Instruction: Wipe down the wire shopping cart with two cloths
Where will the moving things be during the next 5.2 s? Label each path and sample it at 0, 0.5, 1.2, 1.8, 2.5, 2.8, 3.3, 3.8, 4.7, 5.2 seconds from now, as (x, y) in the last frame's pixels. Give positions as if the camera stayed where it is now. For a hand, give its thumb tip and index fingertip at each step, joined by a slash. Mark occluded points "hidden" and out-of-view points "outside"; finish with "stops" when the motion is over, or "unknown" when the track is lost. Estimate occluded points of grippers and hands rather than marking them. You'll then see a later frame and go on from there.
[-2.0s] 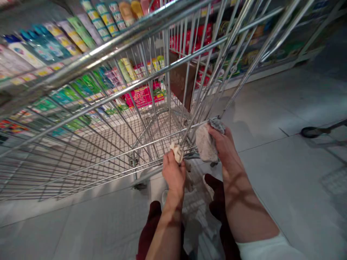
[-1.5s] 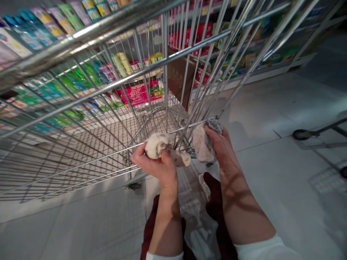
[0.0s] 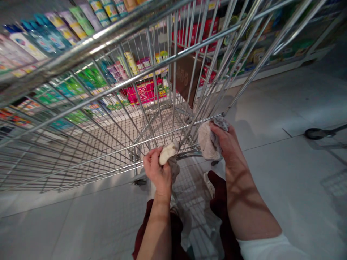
cream polka-dot cloth: (169, 156) (163, 148) (150, 152) (156, 152) (183, 144) (183, 142) (180, 143) (147, 153) (164, 150) (153, 147)
gray cloth: (210, 139) (210, 139) (210, 139) (213, 139) (257, 124) (203, 132) (198, 135) (196, 138) (194, 143) (195, 143)
wire shopping cart: (145, 105) (144, 106) (144, 107) (148, 105) (161, 102) (164, 99) (161, 100) (161, 101) stops
left hand: (162, 157)/(161, 148) (161, 153)/(153, 146) (145, 153)/(134, 150) (150, 154)/(144, 150) (177, 149)/(170, 138) (179, 148)/(173, 136) (178, 148)/(171, 137) (142, 149)/(130, 151) (166, 156)/(167, 150) (156, 152)/(152, 147)
right hand: (209, 124)/(209, 124) (209, 125)/(210, 125) (209, 124)/(209, 125) (214, 122)/(216, 124) (260, 121)/(271, 110) (204, 129)/(210, 121) (191, 133)/(202, 123) unknown

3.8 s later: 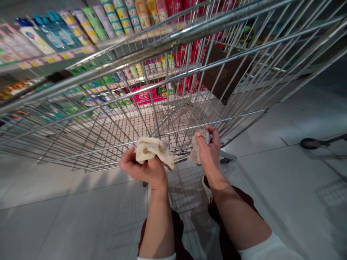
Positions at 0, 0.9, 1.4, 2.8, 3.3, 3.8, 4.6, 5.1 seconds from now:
cream polka-dot cloth: (153, 151) (168, 150) (157, 146) (148, 152) (136, 150) (146, 156) (153, 158) (157, 158)
gray cloth: (200, 139) (198, 145) (199, 144) (198, 145) (199, 145) (198, 145) (196, 145) (183, 150)
left hand: (148, 146)/(137, 148) (169, 156)/(171, 150) (160, 151)/(157, 146) (146, 153)/(142, 151) (131, 150)/(122, 151) (140, 155)/(130, 153) (145, 154)/(136, 150) (150, 153)/(142, 151)

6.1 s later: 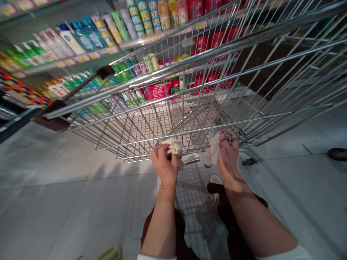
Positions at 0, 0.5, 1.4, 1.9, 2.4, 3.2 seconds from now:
cream polka-dot cloth: (173, 149) (156, 148) (157, 150) (141, 145) (140, 149) (140, 156)
left hand: (171, 151)/(168, 145) (155, 151)/(147, 145) (155, 155)/(153, 150) (143, 149)/(138, 145) (138, 148)/(131, 145) (127, 152)/(122, 151)

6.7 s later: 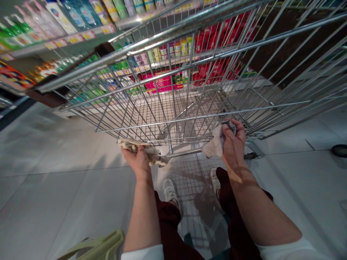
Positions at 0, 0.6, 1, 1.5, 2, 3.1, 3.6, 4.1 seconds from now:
cream polka-dot cloth: (153, 149) (166, 143) (175, 145) (176, 143) (184, 144) (183, 140) (189, 142) (188, 141)
gray cloth: (217, 141) (217, 140) (217, 140) (216, 140) (214, 140) (212, 144) (282, 136) (271, 134)
wire shopping cart: (189, 92) (188, 92) (188, 93) (188, 92) (187, 92) (186, 89) (186, 87) (187, 84)
right hand: (224, 125)/(230, 121) (224, 126)/(229, 122) (223, 126)/(229, 121) (223, 126)/(227, 122) (220, 128)/(221, 121) (218, 129)/(215, 124) (331, 121)/(339, 115) (301, 116)/(297, 114)

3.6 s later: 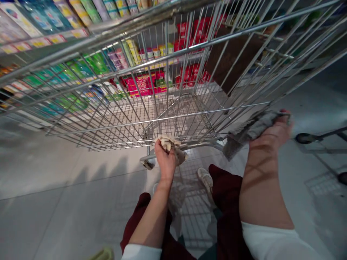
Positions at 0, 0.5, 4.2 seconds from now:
cream polka-dot cloth: (170, 145) (170, 144) (193, 149)
gray cloth: (249, 131) (241, 130) (231, 130)
wire shopping cart: (162, 92) (162, 90) (174, 85)
left hand: (171, 149)/(162, 138) (171, 146)/(163, 139) (187, 152)/(189, 145)
right hand: (281, 116)/(285, 111) (261, 114)/(257, 112) (243, 115)/(238, 116)

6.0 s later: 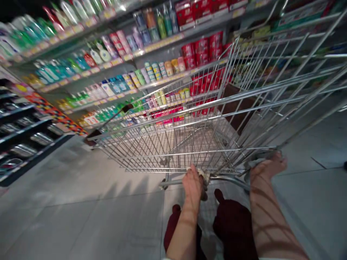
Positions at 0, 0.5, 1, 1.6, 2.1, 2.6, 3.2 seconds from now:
cream polka-dot cloth: (203, 180) (214, 195) (109, 198) (181, 180) (193, 177) stops
gray cloth: (258, 160) (298, 157) hidden (328, 76) (313, 141) outside outside
wire shopping cart: (187, 137) (185, 144) (193, 207) (210, 170) (216, 167) (214, 179) (206, 165)
left hand: (197, 176)/(193, 167) (203, 194)/(200, 181) (80, 174)/(78, 148) (198, 131)/(184, 129) (214, 124)/(193, 131) (213, 123)/(193, 130) (211, 123)/(192, 128)

